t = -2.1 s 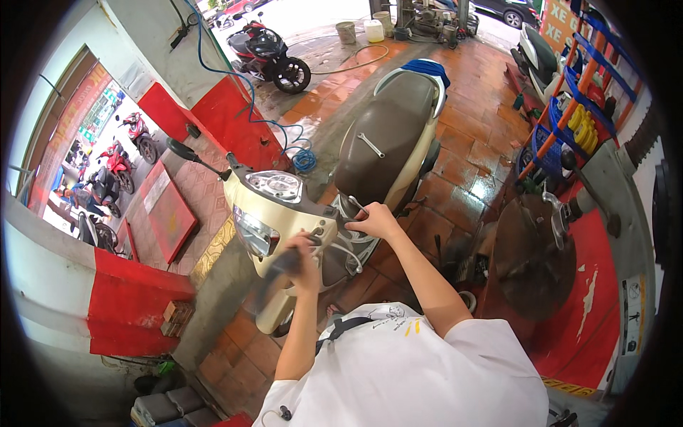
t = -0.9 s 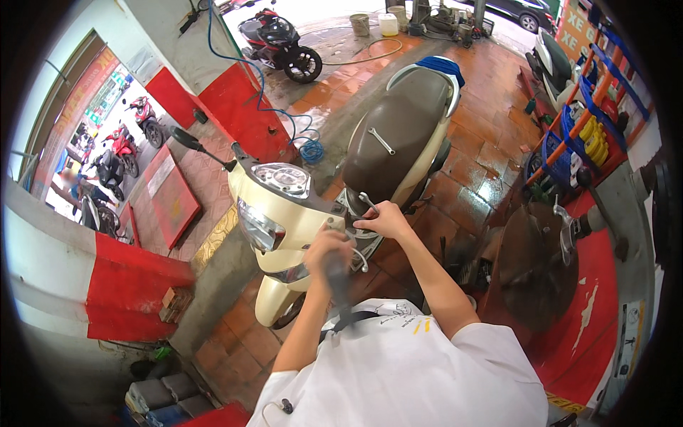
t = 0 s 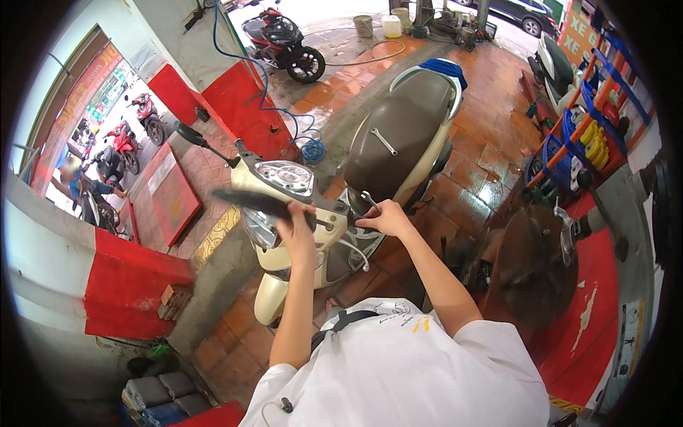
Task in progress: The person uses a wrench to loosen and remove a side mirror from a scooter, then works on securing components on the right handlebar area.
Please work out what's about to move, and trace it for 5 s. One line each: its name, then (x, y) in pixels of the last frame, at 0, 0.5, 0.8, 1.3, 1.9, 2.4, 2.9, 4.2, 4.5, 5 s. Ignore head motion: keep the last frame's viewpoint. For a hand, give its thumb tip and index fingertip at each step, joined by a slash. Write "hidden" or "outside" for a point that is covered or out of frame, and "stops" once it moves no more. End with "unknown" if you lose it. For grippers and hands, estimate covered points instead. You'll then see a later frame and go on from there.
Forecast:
black scooter side mirror: (256, 203) (373, 270) (254, 207) (342, 148) (388, 205) (361, 279) (373, 275) (298, 282) (297, 283) (267, 179)
left hand: (293, 203)/(298, 209) (363, 235)/(354, 237) (293, 211)/(297, 208) (352, 181)/(338, 184) (362, 221)/(356, 209) (365, 237)/(351, 247) (362, 235)/(352, 240) (323, 222)/(312, 234) (323, 227)/(316, 240) (310, 193)/(302, 205)
right hand: (359, 225)/(369, 220) (360, 225)/(369, 220) (361, 224)/(369, 219) (362, 223)/(371, 218) (359, 224)/(359, 210) (362, 223)/(371, 219) stops

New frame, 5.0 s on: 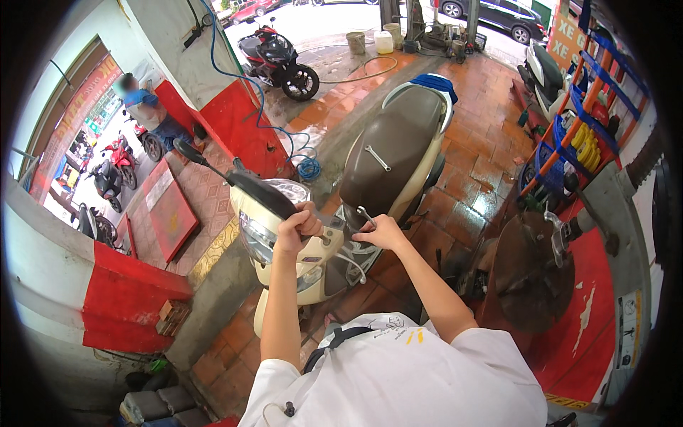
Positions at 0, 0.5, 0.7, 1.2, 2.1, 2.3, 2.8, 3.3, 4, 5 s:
black scooter side mirror: (265, 196) (278, 183) (270, 184) (394, 225) (271, 219) (280, 208) (315, 179) (384, 131) (381, 133) (370, 126)
shorter silver wrench: (367, 218) (368, 218) (367, 218) (363, 214) (337, 272) (344, 259) (358, 235) (410, 177) (398, 157) (331, 176)
left hand: (305, 210)/(299, 221) (313, 195)/(309, 203) (320, 203)/(308, 211) (371, 240)/(365, 232) (300, 236)/(308, 252) (305, 233)/(314, 234) (330, 220)/(336, 208) (361, 198)/(360, 193) (347, 200)/(345, 199) (304, 211)/(302, 208)
right hand: (356, 239)/(364, 234) (355, 240)/(364, 235) (356, 239)/(364, 234) (357, 239)/(362, 228) (328, 288)/(334, 279) (330, 271)/(335, 262) (339, 246)/(344, 245) (401, 180)/(399, 185) (394, 160)/(397, 163) (339, 178)/(334, 181)

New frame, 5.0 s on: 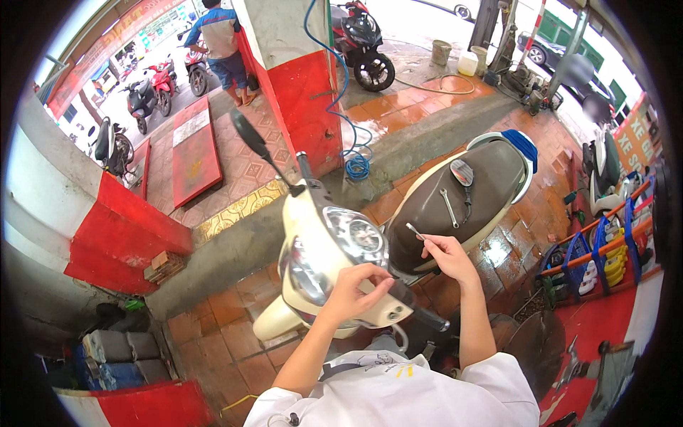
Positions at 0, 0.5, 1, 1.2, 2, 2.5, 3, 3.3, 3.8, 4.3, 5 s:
shorter silver wrench: (418, 234) (336, 196) (315, 178) (315, 176) (314, 166) (320, 167) (318, 164) (316, 167) (320, 165) (318, 198) (307, 205)
left hand: (387, 280)/(386, 276) (306, 197)/(297, 184) (305, 196)/(300, 189) (304, 192)/(299, 187) (311, 191)/(307, 189) (308, 191)/(308, 190) (298, 187)/(299, 186) (293, 184)/(297, 183) (294, 179)/(298, 178) (281, 185)/(296, 193) (294, 218)/(295, 207)
right hand: (427, 242)/(418, 240) (326, 212)/(330, 199) (314, 194)/(315, 185) (315, 190)/(311, 183) (314, 185)/(310, 181) (312, 182)/(309, 179) (308, 180)/(307, 176) (307, 182)/(307, 178) (305, 173)/(305, 169) (316, 202)/(306, 200) (300, 207)/(292, 205)

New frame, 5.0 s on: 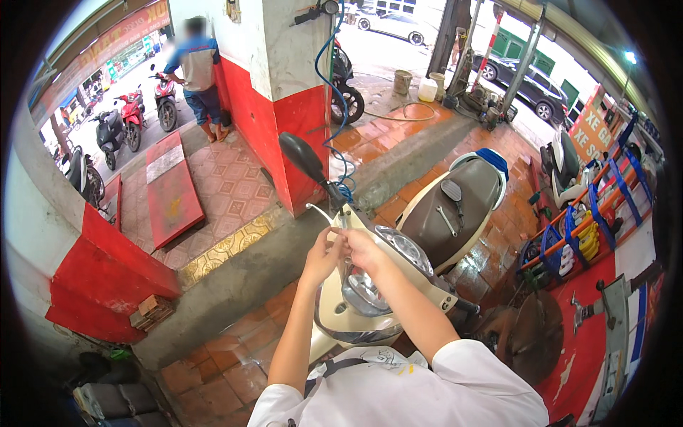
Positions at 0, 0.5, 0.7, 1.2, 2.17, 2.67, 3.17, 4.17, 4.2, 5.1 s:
black scooter side mirror: (303, 158) (302, 154) (302, 155) (284, 164) (389, 169) (297, 159) (287, 235) (344, 148) (371, 152) (312, 241)
shorter silver wrench: (346, 227) (345, 222) (332, 226) (354, 219) (394, 207) (357, 192) (352, 199) (347, 204) stops
left hand: (340, 240)/(331, 231) (330, 170)/(333, 177) (330, 167)/(324, 181) (319, 176)/(313, 187) (372, 196)/(360, 194) (321, 170)/(323, 182) (323, 206)/(326, 213) (354, 180)/(340, 180) (365, 182)/(350, 182) (334, 211)/(335, 216)
right hand: (340, 230)/(329, 229) (331, 229)/(337, 236) (324, 236)/(331, 239) (282, 228)/(281, 233) (396, 215)/(398, 218) (363, 197)/(366, 200) (361, 203)/(362, 205) (353, 204)/(354, 204) stops

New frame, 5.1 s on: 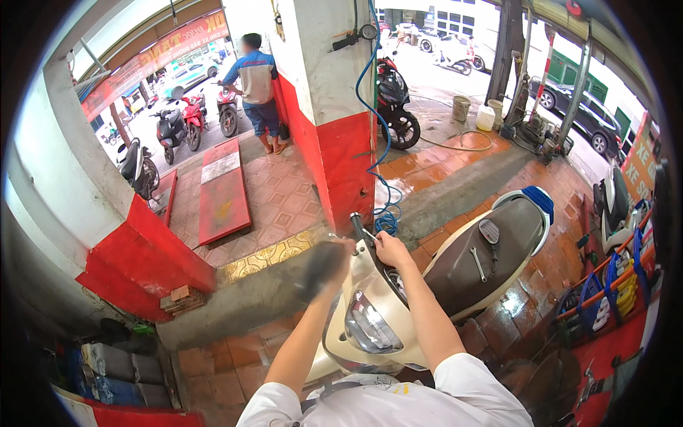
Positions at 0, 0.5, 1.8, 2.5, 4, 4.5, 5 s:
black scooter side mirror: (321, 270) (372, 182) (407, 235) (348, 277) (304, 205) (331, 236) (456, 269)
shorter silver wrench: (370, 236) (371, 237) hidden (371, 236) (382, 216) (382, 292) (482, 331)
left hand: (352, 244)/(353, 248) (374, 208)/(367, 214) (381, 234)/(374, 233) (361, 234)/(359, 250) (322, 197)/(320, 218) (349, 244)/(340, 268) (476, 284)/(471, 311)
right hand: (376, 241)/(379, 240) (375, 242)/(377, 240) (369, 243)/(366, 235) (376, 242)/(379, 241) (377, 224)/(372, 239) (360, 316)/(360, 318) (464, 347)/(453, 350)

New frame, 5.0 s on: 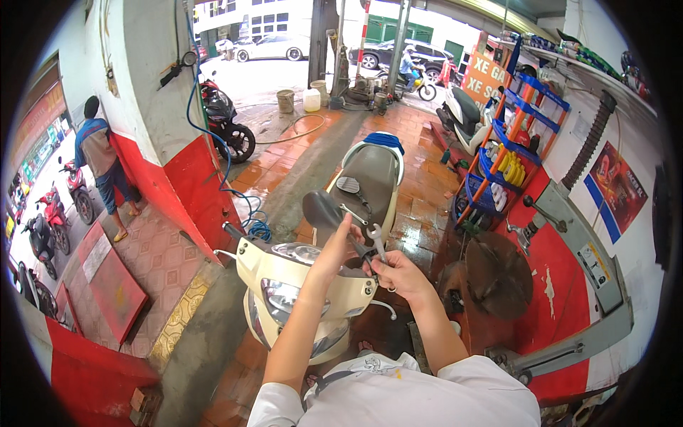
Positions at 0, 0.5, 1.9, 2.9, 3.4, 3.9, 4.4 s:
black scooter side mirror: (323, 212) (395, 166) (370, 169) stops
shorter silver wrench: (379, 246) (400, 195) (367, 195) (354, 228) (342, 221) stops
longer silver wrench: (354, 215) (354, 215) (354, 215) (354, 215) (354, 215) (351, 218) (360, 199)
left hand: (346, 213)/(358, 236) (383, 222)/(375, 228) (360, 221)/(355, 225) (344, 243)/(339, 247) (335, 244)/(331, 247) (335, 242)/(331, 245) (342, 240)/(338, 243)
right hand: (372, 262)/(365, 272) (398, 205)/(398, 209) (372, 203)/(370, 205) (356, 234)/(352, 235) (349, 236)/(349, 227) (362, 233)/(366, 237) (373, 209)/(372, 212)

